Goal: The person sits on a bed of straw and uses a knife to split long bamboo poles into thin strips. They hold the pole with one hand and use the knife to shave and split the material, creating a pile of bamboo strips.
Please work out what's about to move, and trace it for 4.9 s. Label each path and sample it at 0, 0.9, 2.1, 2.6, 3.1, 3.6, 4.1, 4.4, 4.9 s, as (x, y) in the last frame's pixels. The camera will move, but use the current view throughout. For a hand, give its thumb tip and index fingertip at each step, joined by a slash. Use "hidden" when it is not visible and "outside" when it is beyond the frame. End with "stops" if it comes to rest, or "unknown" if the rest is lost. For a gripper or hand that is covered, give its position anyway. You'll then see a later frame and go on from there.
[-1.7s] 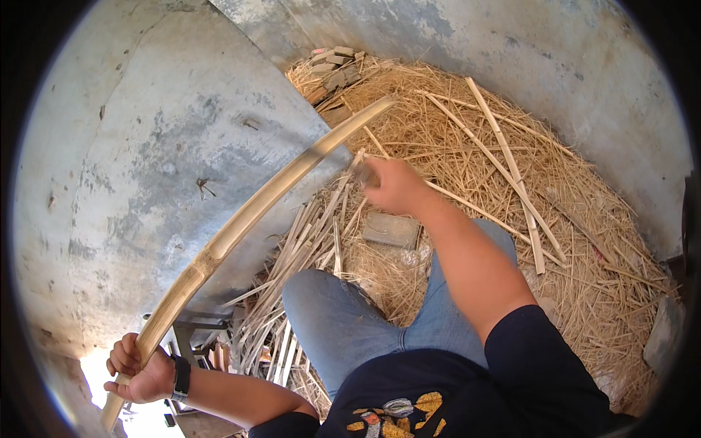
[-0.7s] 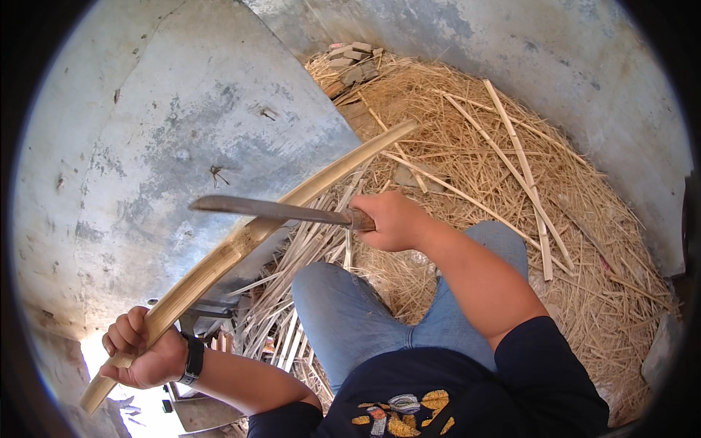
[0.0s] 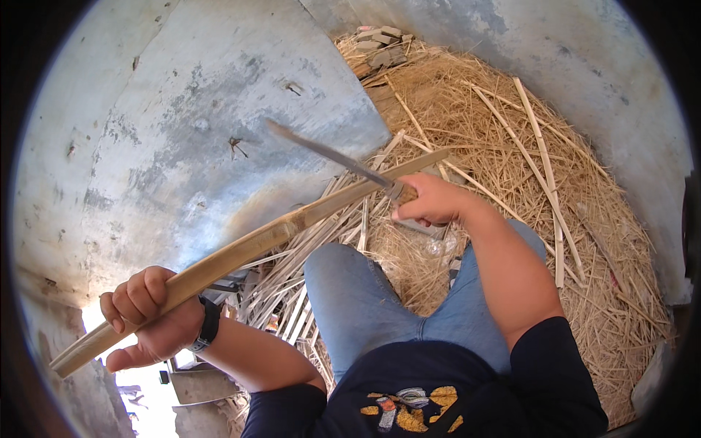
long machete knife: (342, 160) (329, 187) (301, 198) (346, 131) (332, 142) (293, 187) (290, 213) (390, 112) (363, 126)
long split bamboo strip: (268, 237) (276, 227) (268, 214) (251, 198) (261, 187) (293, 185) (283, 195) (258, 196) (246, 216)
left hand: (114, 368)/(121, 327) (118, 299)/(148, 280) (120, 277)/(154, 256) (107, 296)/(131, 290) (115, 299)/(134, 295) (135, 265)/(157, 265) (123, 289)/(144, 287) (116, 324)/(128, 316) (113, 361)/(129, 365)
right hand: (394, 220)/(393, 208) (393, 234)/(389, 221) (369, 229)/(362, 203) (380, 197)/(383, 186) (380, 194)/(383, 185) (368, 206)/(365, 191) (369, 208)/(372, 201) (407, 167)/(409, 155) (395, 185)/(395, 174)

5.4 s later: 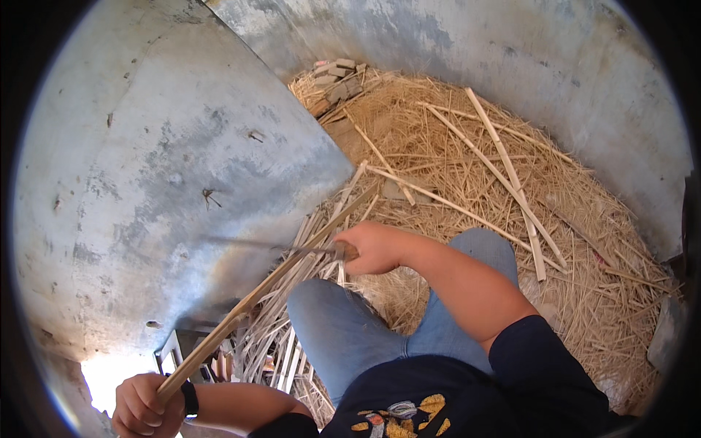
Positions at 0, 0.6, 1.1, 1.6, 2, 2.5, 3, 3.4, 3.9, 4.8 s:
long machete knife: (285, 246) (286, 213) (305, 167) (285, 202) (266, 261) (379, 129) (387, 147) (383, 154) (384, 160) (381, 171)
long split bamboo strip: (252, 298) (239, 257) (238, 235) (237, 231) (253, 235) (184, 328) (191, 363) (238, 360) (285, 417) (293, 422)
left hand: outside (108, 365)/(121, 366) (123, 344)/(133, 340) (127, 341)/(137, 339) (132, 333)/(143, 330) (91, 375)/(102, 370) (189, 355)/(194, 358) (245, 362)/(247, 370) (293, 416)/(296, 426) (331, 425)/(329, 435)
right hand: (354, 258)/(340, 244) (353, 242)/(347, 230) (351, 215)/(354, 204) (352, 225)/(350, 216) (340, 245)/(339, 238) (383, 178)/(388, 175) (384, 183)/(391, 183) (385, 191)/(392, 192) (389, 195)/(394, 196) (390, 205)/(397, 204)

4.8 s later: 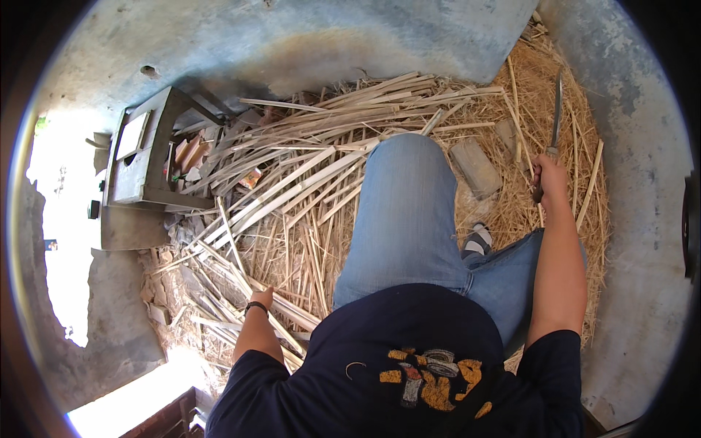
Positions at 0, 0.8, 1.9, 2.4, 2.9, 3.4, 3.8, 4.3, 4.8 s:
long machete knife: (555, 129) (549, 160) (540, 160) (540, 161) (539, 161) (539, 161) (539, 161) (537, 162) (532, 156)
left hand: (269, 288)/(257, 295) (294, 260)/(290, 266) (299, 258)/(297, 265) (300, 257)/(297, 264) (302, 256)/(299, 261) (304, 257)/(300, 261) (306, 253)/(300, 254) (306, 225)/(290, 219) (329, 192)/(318, 179)
right hand: (535, 155)/(537, 159) (556, 198)/(560, 196) (552, 199)/(556, 198) (551, 200)/(555, 198) (551, 200)/(555, 199) (550, 200)/(555, 200) (550, 200)/(555, 200) (549, 199)/(554, 199) (545, 194)/(553, 195)

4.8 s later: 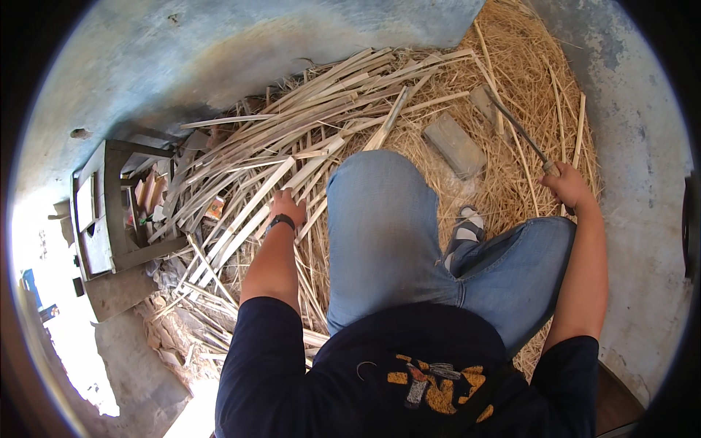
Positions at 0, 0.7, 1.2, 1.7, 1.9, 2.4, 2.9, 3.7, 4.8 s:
long machete knife: (525, 136) (524, 135) (525, 136) (528, 132) (532, 135) (537, 143) (539, 143) (550, 139) (471, 68)
long split bamboo strip: (264, 212) (275, 207) (245, 182) (189, 97) (166, 65) outside (525, 4) (599, 60) (519, 4)
left hand: (303, 202)/(288, 189) (297, 197)/(286, 188) (262, 168)/(255, 159) (201, 54)/(191, 53) outside unknown
right hand: (543, 179)/(551, 177) (542, 179)/(549, 179) (541, 178)/(548, 176) (543, 180)/(548, 170) (543, 181)/(550, 167) (546, 188)/(553, 173) (548, 190)/(552, 178) (555, 189)/(561, 171) (464, 155)/(468, 136)

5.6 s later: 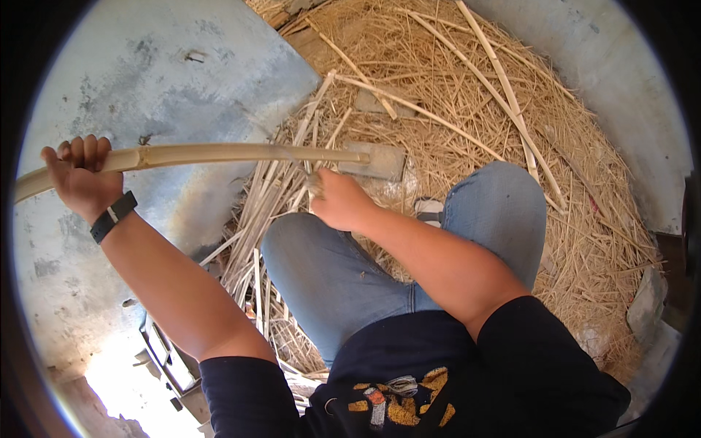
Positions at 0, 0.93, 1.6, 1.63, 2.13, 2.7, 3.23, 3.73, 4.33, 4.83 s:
long machete knife: (294, 153) (315, 168) (297, 148) (298, 147) (297, 142) (300, 142) (301, 139) (307, 137) (304, 133) (291, 131)
left hand: (49, 144)/(69, 156) (56, 137)/(72, 150) (55, 134)/(72, 148) (55, 132)/(72, 146) (52, 132)/(70, 145) stops
right hand: (323, 201)/(324, 186) (328, 199)/(331, 184) (321, 197)/(328, 182) (322, 196)/(328, 182) (322, 195)/(328, 177) (323, 193)/(330, 177) (323, 191)/(332, 175) (325, 184)/(329, 170) (332, 180)/(333, 163) (323, 180)/(320, 155)

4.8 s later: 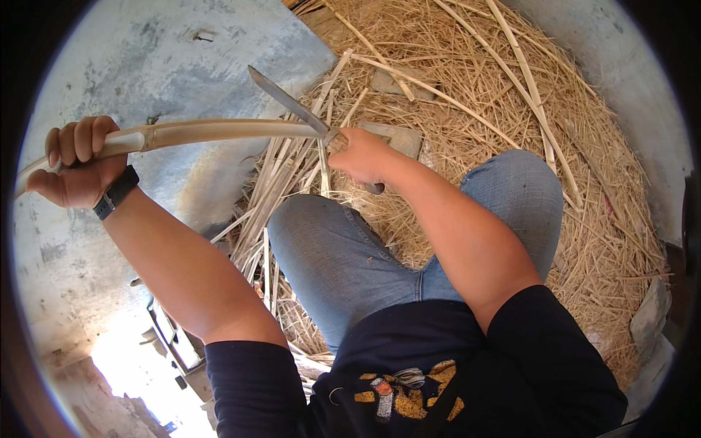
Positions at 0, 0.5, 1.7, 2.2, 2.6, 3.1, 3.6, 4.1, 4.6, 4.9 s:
long machete knife: (301, 112) (314, 113) (321, 126) (321, 150) (325, 143) (316, 143) (293, 122) (295, 114) (289, 117) (299, 113)
right hand: (334, 162)/(331, 136) (337, 164)/(341, 143) (338, 176)/(343, 164) (332, 182)/(337, 167) (335, 177)/(342, 164) (334, 180)/(338, 165) (326, 177)/(333, 160) (334, 163)/(331, 139) stops

